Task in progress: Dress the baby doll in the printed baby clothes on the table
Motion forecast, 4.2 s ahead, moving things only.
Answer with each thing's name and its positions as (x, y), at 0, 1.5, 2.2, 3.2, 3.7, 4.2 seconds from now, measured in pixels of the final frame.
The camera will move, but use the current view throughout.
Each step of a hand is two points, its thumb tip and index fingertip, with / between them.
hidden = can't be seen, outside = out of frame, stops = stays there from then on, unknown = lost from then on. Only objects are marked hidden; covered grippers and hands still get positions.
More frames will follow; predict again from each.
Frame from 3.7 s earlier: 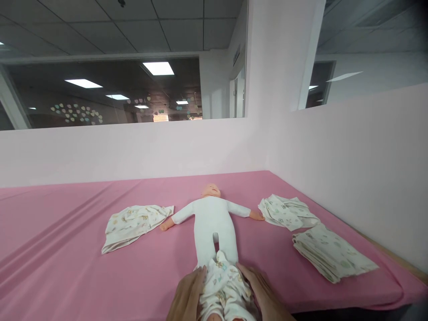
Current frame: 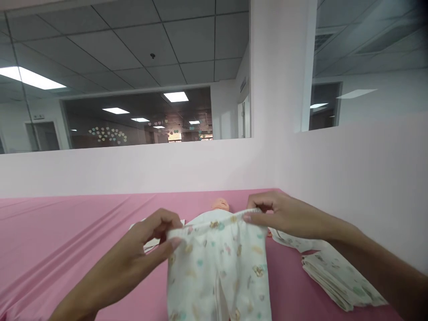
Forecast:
white baby pants with colorful print: (218, 267) (218, 231) (179, 288) hidden hidden (127, 268)
white baby pants with green print: (338, 280) (338, 280) (338, 280) (344, 275) (335, 261) (319, 239)
left hand: (179, 238)/(178, 237) (225, 226)/(210, 209) (181, 255)/(173, 239) unknown
right hand: (245, 217)/(265, 225) (218, 161)/(215, 152) (229, 232)/(228, 230) (312, 274)/(307, 256) (332, 245)/(329, 246) (322, 225)/(322, 219)

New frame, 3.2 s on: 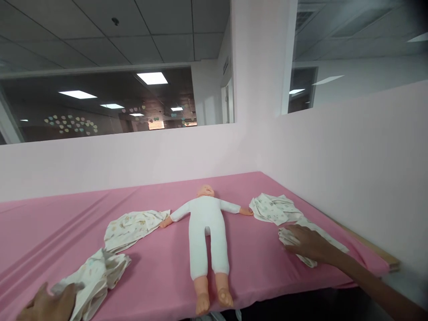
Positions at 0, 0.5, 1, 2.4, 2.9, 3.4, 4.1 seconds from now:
white baby pants with green print: (311, 243) (305, 232) (290, 219) (228, 256) (265, 255) (308, 253) (308, 253)
white baby shirt with green print: (274, 210) (274, 210) (274, 210) (274, 210) (274, 210) (268, 206) (235, 221)
right hand: (286, 245)/(283, 230) (302, 218)/(300, 220) (295, 203)/(295, 197) (222, 245)/(214, 237) unknown

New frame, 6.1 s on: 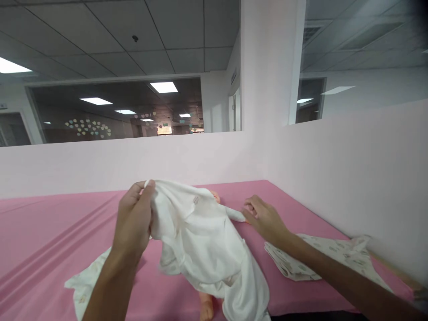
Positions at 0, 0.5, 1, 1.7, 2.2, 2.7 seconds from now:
white baby shirt with green print: (207, 245) (216, 239) (214, 236) (203, 249) (195, 274) (206, 282)
left hand: (159, 182)/(157, 195) (204, 184)/(201, 179) (220, 257)/(211, 243) (178, 225)/(180, 230) (185, 243)/(187, 243) (206, 265)/(209, 264)
right hand: (241, 214)/(243, 216) (198, 241)/(206, 261) (212, 171)/(200, 180) (236, 188)/(227, 184) (216, 233)/(205, 238) (210, 241)/(203, 249)

